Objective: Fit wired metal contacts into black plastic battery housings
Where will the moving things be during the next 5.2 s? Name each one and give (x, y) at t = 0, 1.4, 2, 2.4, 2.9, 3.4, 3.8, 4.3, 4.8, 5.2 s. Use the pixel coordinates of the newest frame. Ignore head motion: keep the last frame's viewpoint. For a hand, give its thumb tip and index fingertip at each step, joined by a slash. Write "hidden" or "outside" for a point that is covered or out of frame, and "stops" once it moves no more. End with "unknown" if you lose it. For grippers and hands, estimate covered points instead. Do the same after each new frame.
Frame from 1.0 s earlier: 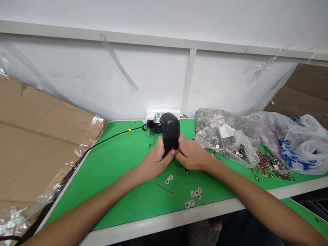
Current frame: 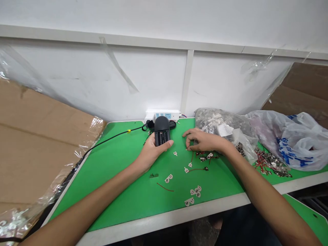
black plastic battery housing: (162, 132) (164, 129) (166, 130) (165, 130) (166, 130) (167, 132) (168, 132) (170, 133) (168, 135) (167, 135)
metal contact with red wire: (192, 159) (171, 134) (172, 134) (172, 133) (173, 133) (174, 133) (175, 134) (175, 137) (173, 138) hidden
left hand: (174, 142)/(166, 137) (161, 138)/(171, 148) (164, 139)/(171, 152) (165, 139)/(171, 152) (166, 140)/(171, 152) (167, 141)/(171, 150) (167, 144)/(172, 144) (174, 145)/(175, 143) (166, 139)/(172, 149) (164, 140)/(172, 149)
right hand: (190, 150)/(189, 149) (178, 138)/(172, 131) (178, 138)/(171, 129) (179, 137)/(174, 129) (179, 138)/(174, 131) (178, 139)/(173, 131) (178, 140)/(173, 134) (177, 140)/(174, 141) (174, 143)/(171, 144) (172, 143)/(172, 144)

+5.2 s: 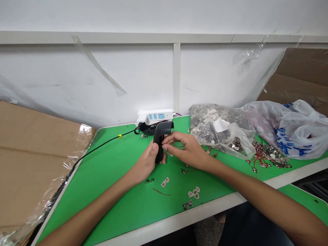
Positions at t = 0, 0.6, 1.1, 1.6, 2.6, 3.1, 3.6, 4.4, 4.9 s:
left hand: (155, 144)/(166, 152) (157, 145)/(169, 146) (159, 144)/(169, 142) (159, 144)/(169, 146) (160, 146)/(168, 155) (157, 143)/(166, 157) stops
right hand: (164, 147)/(164, 147) (162, 150)/(165, 155) (163, 147)/(165, 156) (164, 148)/(166, 155) (165, 150)/(167, 158) stops

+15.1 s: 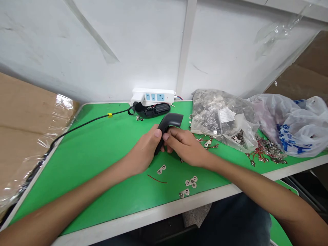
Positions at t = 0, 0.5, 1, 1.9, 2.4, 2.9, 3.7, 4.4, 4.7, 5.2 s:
black plastic battery housing: (164, 127) (163, 126) (162, 127) (163, 126) (162, 126) (161, 127) (165, 127) (153, 131) (157, 136) (162, 131)
left hand: (162, 129)/(165, 142) (158, 128)/(166, 139) (158, 129)/(165, 142) (159, 132)/(164, 142) (159, 133)/(166, 141) (158, 129)/(161, 140) (164, 133)/(163, 141) (137, 128)/(160, 128) (139, 139)/(161, 127) (153, 130)/(163, 127)
right hand: (161, 136)/(167, 149) (161, 136)/(165, 150) (161, 135)/(166, 150) (160, 140)/(167, 152) (161, 140)/(167, 151) (166, 140)/(167, 141) (169, 140)/(170, 145) (157, 143)/(157, 146) (154, 144)/(156, 152) (153, 137)/(153, 147)

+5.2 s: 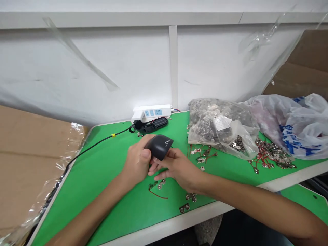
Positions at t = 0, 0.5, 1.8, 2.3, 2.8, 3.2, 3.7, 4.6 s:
black plastic battery housing: (158, 148) (149, 153) (159, 162) (161, 164) (164, 166) (164, 165) (161, 162) (159, 139)
metal contact with red wire: hidden (146, 162) (154, 195) (155, 196) (160, 201) (163, 200) (158, 177) hidden
left hand: (149, 149)/(161, 142) (142, 145)/(159, 140) (154, 173)/(163, 150) (156, 176)/(163, 152) (160, 179)/(165, 162) (161, 178)/(166, 163) (157, 162)/(165, 148) (155, 147)/(159, 145)
right hand: (149, 156)/(151, 163) (159, 149)/(164, 132) (164, 175)/(153, 147) (164, 178)/(153, 151) (163, 183)/(154, 155) (164, 181)/(153, 155) (156, 169)/(161, 127) (146, 135)/(155, 129)

